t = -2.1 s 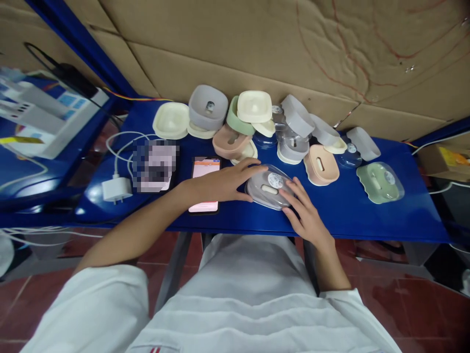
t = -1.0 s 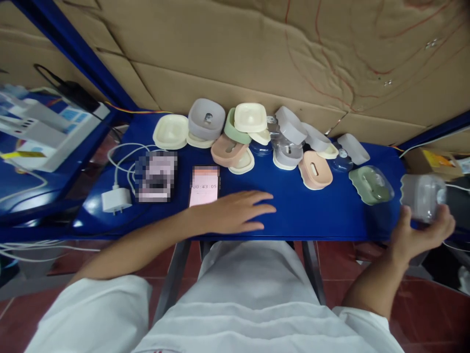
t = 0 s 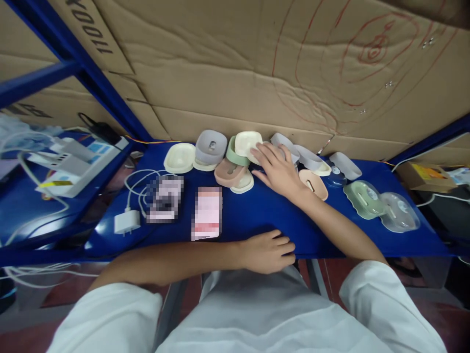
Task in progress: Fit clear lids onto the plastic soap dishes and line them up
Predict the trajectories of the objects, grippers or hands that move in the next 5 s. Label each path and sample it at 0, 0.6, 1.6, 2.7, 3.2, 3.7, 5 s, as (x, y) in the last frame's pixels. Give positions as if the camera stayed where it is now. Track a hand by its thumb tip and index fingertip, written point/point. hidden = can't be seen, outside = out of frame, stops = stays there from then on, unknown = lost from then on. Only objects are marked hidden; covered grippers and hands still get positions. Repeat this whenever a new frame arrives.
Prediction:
cream soap dish tray: (248, 144) (266, 210) (283, 239) hidden hidden hidden hidden
gray soap dish body: (285, 146) (285, 146) (278, 216) (272, 215) (274, 211) (278, 210) (357, 181)
clear plastic lid: (267, 149) (267, 149) (267, 149) (271, 152) (288, 221) (280, 206) (357, 177)
left hand: (287, 263)/(289, 257) (273, 250)/(278, 245) (270, 236)/(285, 231) (268, 233)/(277, 228) (267, 222)/(277, 213) (269, 221)/(275, 201) (275, 240)/(289, 225)
right hand: (253, 171)/(248, 152) (292, 224)/(280, 222) (299, 240)/(290, 230) (270, 156)/(265, 145) (300, 221)/(296, 214) (292, 225)/(286, 209) (344, 195)/(373, 175)

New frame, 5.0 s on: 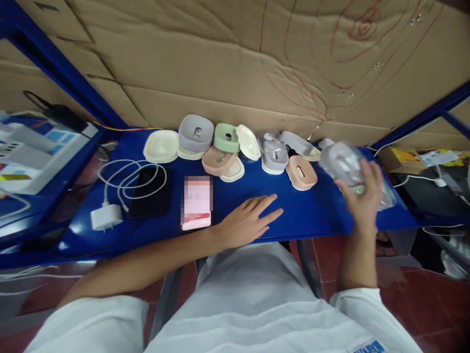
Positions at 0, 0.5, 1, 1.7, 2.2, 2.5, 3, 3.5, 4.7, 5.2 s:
gray soap dish body: (344, 165) (357, 156) stops
clear plastic lid: (344, 161) (357, 153) stops
peach soap dish body: (301, 171) (301, 171) (298, 181) (296, 186) (299, 178) (309, 178) (309, 178) (294, 177) (268, 202) (270, 202)
cream soap dish tray: (295, 185) (295, 185) (293, 195) (274, 197) (260, 205) (260, 203) (257, 199) (264, 205) (275, 218) (275, 216)
clear plastic lid: (270, 143) (270, 143) (270, 143) (270, 143) (270, 143) (270, 143) (270, 143) (270, 143) (270, 143) (276, 184)
left hand: (267, 225)/(280, 210) (267, 226)/(272, 216) (267, 224)/(275, 212) (265, 225)/(276, 218) (263, 221)/(272, 218) (262, 219)/(270, 213) (256, 216)/(261, 213) (261, 224)/(267, 220) (262, 216)/(263, 215) (263, 212)/(278, 198)
right hand: (332, 179)/(358, 159) (353, 150)/(361, 153) (300, 196)/(298, 191) (313, 199)/(309, 194) (298, 200)/(295, 188) (259, 169)/(257, 156) (266, 148)/(266, 141) (287, 177)/(290, 163) (268, 149)/(280, 132) (287, 204)/(284, 180)

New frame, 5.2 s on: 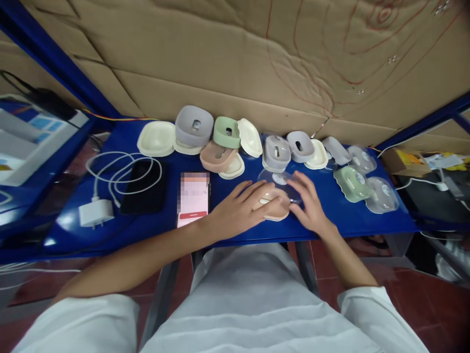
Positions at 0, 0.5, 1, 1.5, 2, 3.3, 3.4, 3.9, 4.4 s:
peach soap dish body: (272, 204) (269, 203) (271, 202) (276, 202) hidden (400, 196) stops
clear plastic lid: (279, 184) (269, 199) (271, 198) (276, 198) hidden (401, 193) stops
gray soap dish body: (277, 153) (277, 153) (277, 153) (277, 153) (277, 153) (281, 167) (269, 185) (260, 187) (264, 179)
cream soap dish tray: (272, 169) (272, 169) (272, 169) (272, 169) (272, 169) (272, 169) (272, 169) (272, 169) (265, 209)
left hand: (264, 212)/(280, 199) (260, 215)/(265, 201) (262, 214)/(270, 197) (265, 215)/(274, 201) (267, 225)/(269, 218) (266, 211)/(280, 198) (263, 207)/(275, 192) (265, 205)/(261, 193) (259, 197)/(266, 192)
right hand: (289, 205)/(287, 180) (274, 221)/(269, 200) (272, 220)/(273, 196) (277, 219)/(279, 198) unknown

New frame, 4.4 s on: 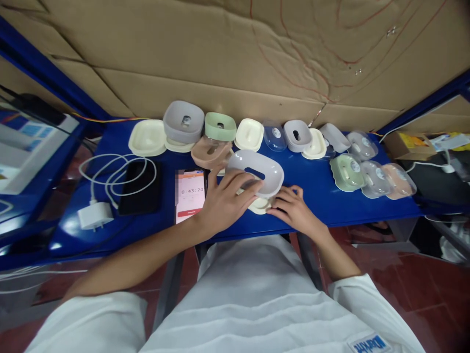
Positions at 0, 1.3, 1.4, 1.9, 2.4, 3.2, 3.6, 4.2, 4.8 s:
gray soap dish body: (255, 173) (262, 193) (267, 193) (270, 196) (263, 184) (267, 189) (265, 184) (262, 183) (256, 179)
clear plastic lid: (275, 136) (275, 136) (275, 136) (275, 136) (273, 137) (268, 183) (265, 180) (263, 180) (256, 176)
cream soap dish tray: (249, 135) (249, 135) (249, 135) (249, 135) (249, 135) (249, 135) (249, 135) (249, 135) (287, 168)
left hand: (254, 191)/(260, 185) (267, 211)/(271, 199) (269, 212)/(273, 198) (266, 217)/(271, 205) (251, 198)/(260, 195) (252, 197)/(262, 183) (253, 196)/(254, 176) (249, 195)/(248, 180) (247, 196)/(241, 186)
right hand: (267, 210)/(270, 209) (276, 215)/(271, 203) (283, 213)/(279, 201) (280, 216)/(279, 201) (270, 162)/(271, 144) (292, 196)/(288, 177) (269, 203)/(260, 186) (283, 181)/(276, 166) (295, 191)/(289, 179)

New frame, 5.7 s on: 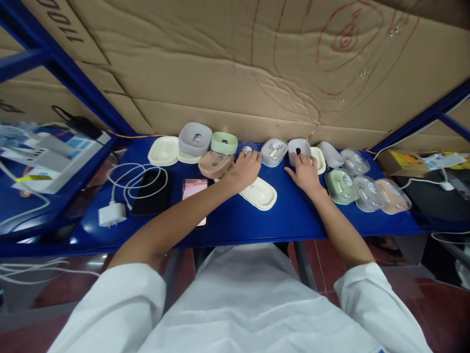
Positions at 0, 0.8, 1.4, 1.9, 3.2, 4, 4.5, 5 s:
cream soap dish tray: (258, 193) (261, 205) (255, 220) hidden hidden hidden hidden hidden
gray soap dish body: (299, 151) (293, 195) (254, 204) (247, 202) (254, 209) (250, 159) stops
clear plastic lid: (248, 151) (248, 157) (248, 157) (246, 157) (255, 205) (250, 155) stops
peach soap dish body: (215, 164) (215, 164) (215, 164) (215, 164) (215, 164) (215, 164) (228, 169) (271, 197)
cream soap dish tray: (229, 175) (229, 175) (229, 175) (229, 175) (229, 175) (229, 175) (236, 187) (250, 207)
left hand: (257, 167)/(259, 154) (247, 223)/(254, 205) (244, 220)/(247, 211) (245, 219)/(242, 215) (247, 225)/(249, 213) (245, 226)/(247, 218) (245, 229)/(249, 223) (246, 226)/(252, 218)
right hand: (287, 165)/(292, 154) (301, 216)/(297, 203) (268, 225)/(258, 213) (252, 178)/(244, 165) (263, 227)/(259, 209) (244, 171)/(255, 152) (226, 184)/(226, 175) (286, 215)/(282, 210)

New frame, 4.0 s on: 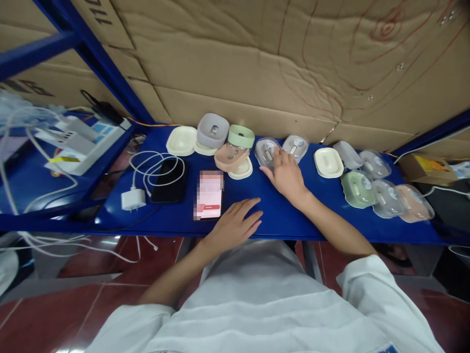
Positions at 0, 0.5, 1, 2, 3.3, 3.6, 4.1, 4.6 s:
gray soap dish body: (267, 154) (269, 151) (269, 151) (269, 151) (269, 151) (269, 151) (292, 166) (295, 167)
clear plastic lid: (267, 150) (269, 147) (269, 147) (269, 147) (269, 147) (269, 147) (293, 162) (296, 163)
peach soap dish body: (231, 157) (243, 163) (284, 195) (268, 201) (270, 204) (269, 203) (272, 215) (272, 212)
cream soap dish tray: (242, 169) (250, 182) (263, 203) hidden hidden hidden hidden hidden
clear plastic lid: hidden hidden (241, 155) (241, 155) (240, 154) (243, 158) (279, 186) (274, 207)
left hand: (258, 221)/(260, 213) (259, 224)/(263, 218) (260, 221)/(265, 213) (257, 218)/(262, 212) (258, 220)/(263, 212) (259, 220)/(263, 212) (260, 229)/(262, 225) (261, 225)/(268, 209)
right hand: (260, 166)/(272, 147) (241, 178)/(241, 169) (300, 214)/(295, 209) (273, 222)/(264, 211) (240, 169)/(236, 152) (234, 169)/(239, 157) (288, 203)/(284, 191) (292, 226)/(285, 210)

